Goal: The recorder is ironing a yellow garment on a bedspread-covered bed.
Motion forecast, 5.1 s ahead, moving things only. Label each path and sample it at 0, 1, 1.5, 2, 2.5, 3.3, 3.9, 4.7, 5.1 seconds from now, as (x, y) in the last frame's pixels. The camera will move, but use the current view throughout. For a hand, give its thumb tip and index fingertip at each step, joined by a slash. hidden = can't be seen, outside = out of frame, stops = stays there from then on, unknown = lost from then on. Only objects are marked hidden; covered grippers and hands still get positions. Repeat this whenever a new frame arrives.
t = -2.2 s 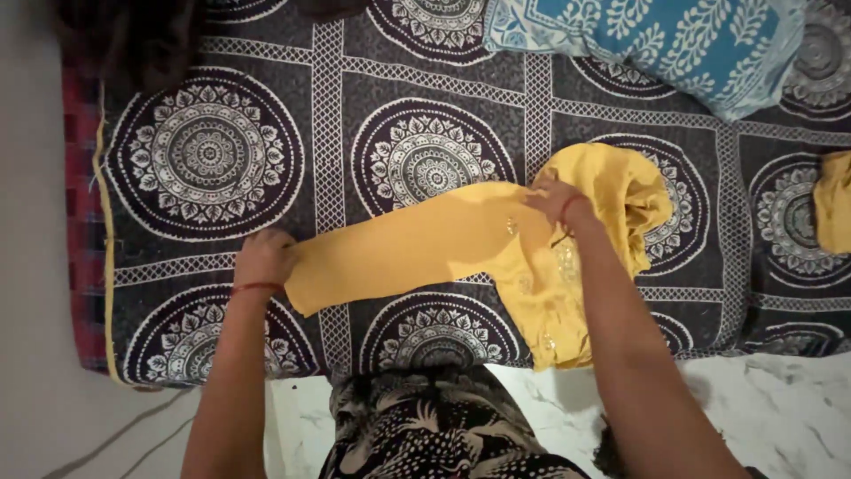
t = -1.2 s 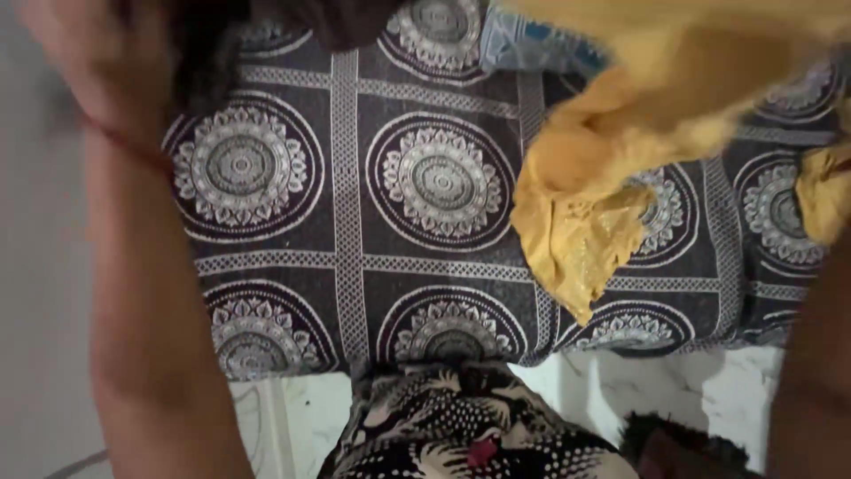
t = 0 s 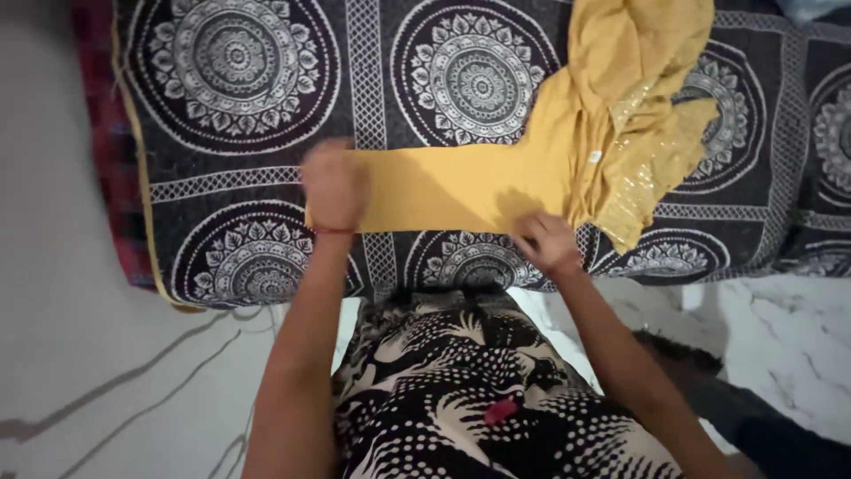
blue and white electric iron: outside outside outside (275, 291) (507, 194) (497, 206) (446, 207) (475, 209) (463, 188)
left hand: (359, 167)/(351, 148) (378, 208)/(334, 171) (44, 374)/outside (69, 288)/(64, 287) (489, 182)/(485, 195) (481, 192)/(474, 189) (427, 188)/(425, 191) (477, 197)/(469, 200) (468, 164)/(460, 176)
right hand: (511, 238)/(517, 226) (528, 201)/(555, 156) (522, 195)/(539, 152) (543, 241)/(569, 203) (555, 254)/(558, 239) (550, 274)/(546, 264) (511, 269)/(518, 261) (514, 292)/(514, 281) (543, 241)/(545, 233)

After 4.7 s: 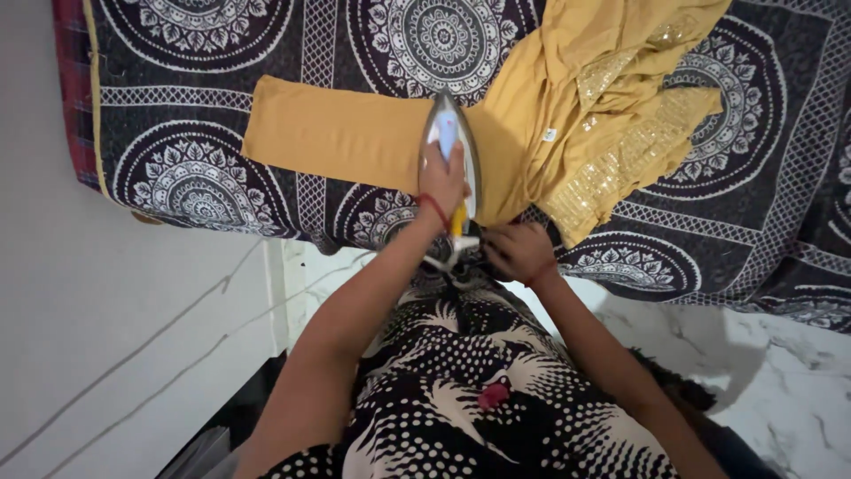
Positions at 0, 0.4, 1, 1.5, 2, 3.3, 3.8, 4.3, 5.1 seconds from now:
blue and white electric iron: (449, 153) (446, 128) (451, 133) (482, 146) (478, 148) (402, 130) (385, 126) (376, 122) (373, 161)
left hand: (459, 143)/(451, 145) (455, 105)/(446, 118) (461, 111)/(448, 118) (455, 137)/(458, 138) (304, 87)/(279, 87) (302, 91)/(302, 94) (300, 87)/(302, 89) (228, 114)/(236, 125) (237, 105)/(243, 114)
right hand: (484, 249)/(485, 238) (520, 199)/(523, 192) (508, 163)/(508, 141) (484, 140)/(495, 121) (473, 153)/(483, 122) (399, 139)/(400, 120) (384, 135)/(384, 115) (375, 130)/(374, 108) (371, 173)/(365, 157)

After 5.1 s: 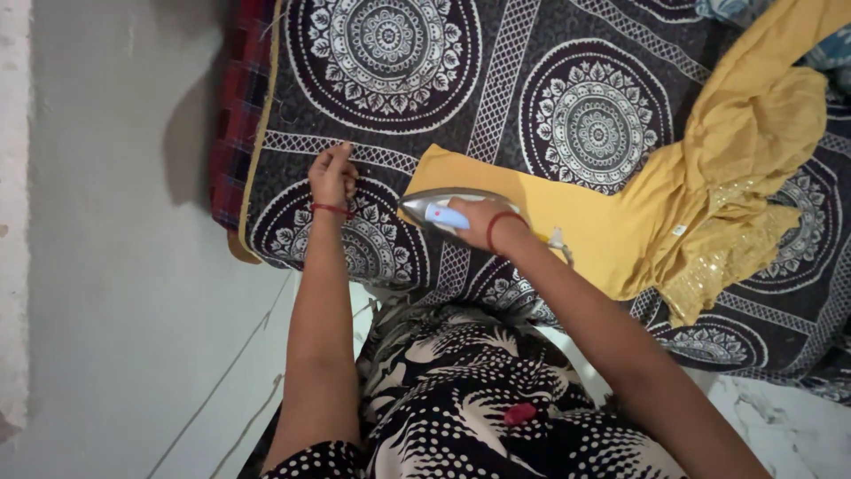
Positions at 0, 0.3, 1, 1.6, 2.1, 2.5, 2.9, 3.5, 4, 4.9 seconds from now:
blue and white electric iron: (456, 216) (456, 219) (486, 193) (511, 197) (537, 217) (554, 225) (559, 249) (579, 264) (613, 206) (581, 216)
left hand: (345, 145)/(346, 153) (345, 145)/(344, 152) (347, 145)/(349, 150) (349, 147)/(349, 153) (348, 145)/(346, 155) (348, 143)/(348, 149) (351, 141)/(351, 148) (358, 134)/(356, 142) (361, 134)/(358, 146) (363, 142)/(362, 149)
right hand: (458, 228)/(453, 212) (458, 234)/(454, 218) (485, 202)/(485, 183) (513, 205)/(514, 187) (539, 227)/(541, 207) (551, 240)/(549, 220) (557, 261)/(556, 242) (571, 277)/(574, 260) (610, 207)/(622, 192) (575, 224)/(582, 199)

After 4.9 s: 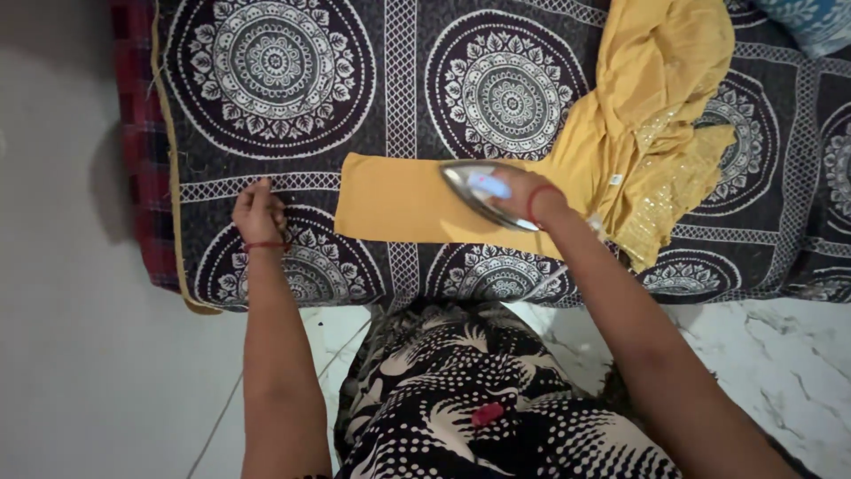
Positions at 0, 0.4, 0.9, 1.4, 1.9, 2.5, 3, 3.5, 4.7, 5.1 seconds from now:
blue and white electric iron: (492, 193) (456, 205) (437, 232) (412, 190) (384, 206) (504, 206) (539, 216) (500, 209) (302, 214) (107, 262)
left hand: (262, 181)/(265, 188) (262, 180)/(262, 187) (261, 185)/(261, 188) (261, 189)/(264, 193) (260, 191)/(263, 195) (270, 191)/(271, 195) (441, 219)/(421, 176) (452, 208)/(432, 180) (342, 210)/(310, 193) (161, 241)/(120, 234)
right hand: (488, 203)/(489, 176) (454, 215)/(450, 198) (442, 254)/(431, 236) (414, 202)/(410, 183) (383, 217)/(377, 195) (505, 206)/(516, 189) (542, 217)/(553, 203) (494, 194)/(491, 194) (540, 211)/(550, 172) (536, 216)/(530, 194)

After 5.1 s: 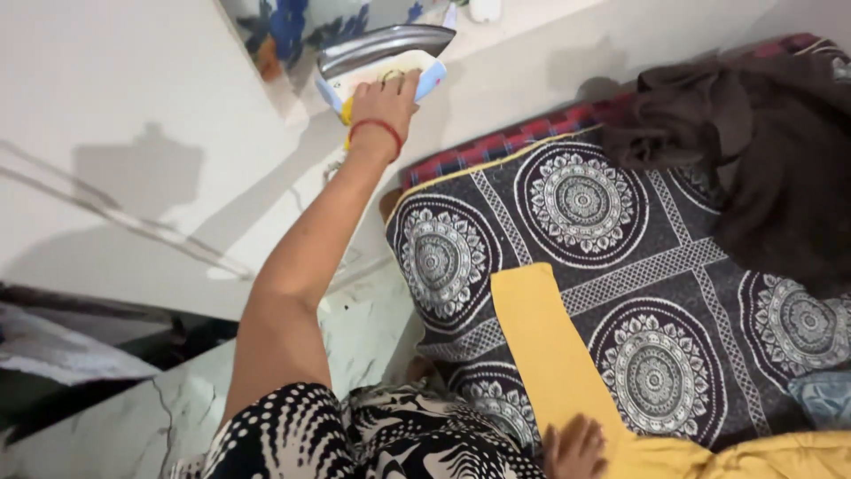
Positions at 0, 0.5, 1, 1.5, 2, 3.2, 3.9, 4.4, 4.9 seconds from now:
yellow long-sleeved sequined tunic: (658, 459) (658, 459) (658, 459) (614, 432) (616, 432) outside outside outside (802, 471)
blue and white electric iron: (386, 69) (350, 31) (339, 52) hidden hidden hidden hidden hidden hidden
left hand: (417, 106)/(416, 73) (384, 82)/(393, 57) (365, 89)/(362, 60) (498, 336)/(508, 325) (530, 426)/(532, 424) (684, 453)/(692, 432) (603, 409)/(603, 401) outside unknown

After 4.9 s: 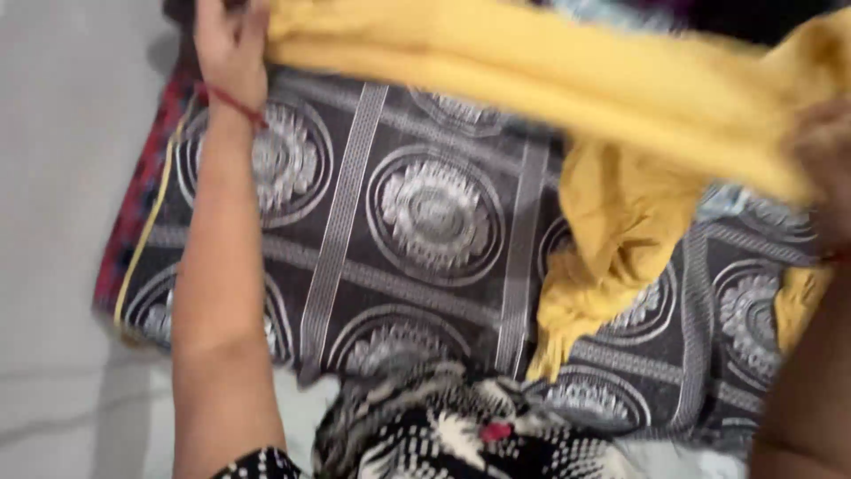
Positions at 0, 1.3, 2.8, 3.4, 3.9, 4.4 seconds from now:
yellow long-sleeved sequined tunic: (625, 146) (524, 233) (518, 238) (530, 244) (530, 254) (529, 257)
right hand: (763, 184)/(763, 169) (514, 320)/(512, 319) (441, 286)/(440, 280) (425, 287)/(422, 272) (423, 309)/(428, 275) (422, 313)/(428, 277)

